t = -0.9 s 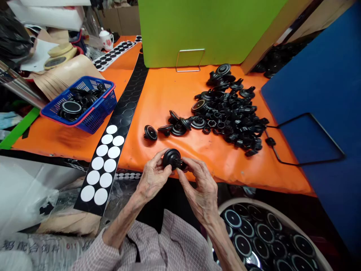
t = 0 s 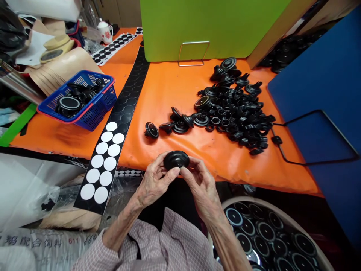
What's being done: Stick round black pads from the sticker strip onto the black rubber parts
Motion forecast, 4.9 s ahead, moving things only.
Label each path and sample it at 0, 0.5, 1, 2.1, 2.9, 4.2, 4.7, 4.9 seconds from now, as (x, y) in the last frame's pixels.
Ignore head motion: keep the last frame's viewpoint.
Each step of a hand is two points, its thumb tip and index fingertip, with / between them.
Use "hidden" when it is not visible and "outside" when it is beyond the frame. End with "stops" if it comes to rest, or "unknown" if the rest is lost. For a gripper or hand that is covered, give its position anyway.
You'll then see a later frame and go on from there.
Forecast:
round black rubber part: (176, 160) (171, 161) (168, 160) (138, 132) stops
round black rubber part: (151, 130) (151, 130) (151, 130) (172, 138) (168, 149) (168, 153) stops
left hand: (179, 169)/(177, 155) (171, 156)/(176, 161) (170, 155)/(175, 157) (163, 135)/(162, 135) (169, 147)/(171, 147) (168, 154)/(173, 151) (168, 153)/(174, 152) (170, 151)/(174, 152)
right hand: (181, 167)/(182, 161) (178, 166)/(182, 155) (168, 164)/(173, 158) (183, 137)/(173, 146) (178, 158)/(178, 148) (172, 155)/(173, 154) (169, 159)/(170, 157) (167, 162)/(174, 152)

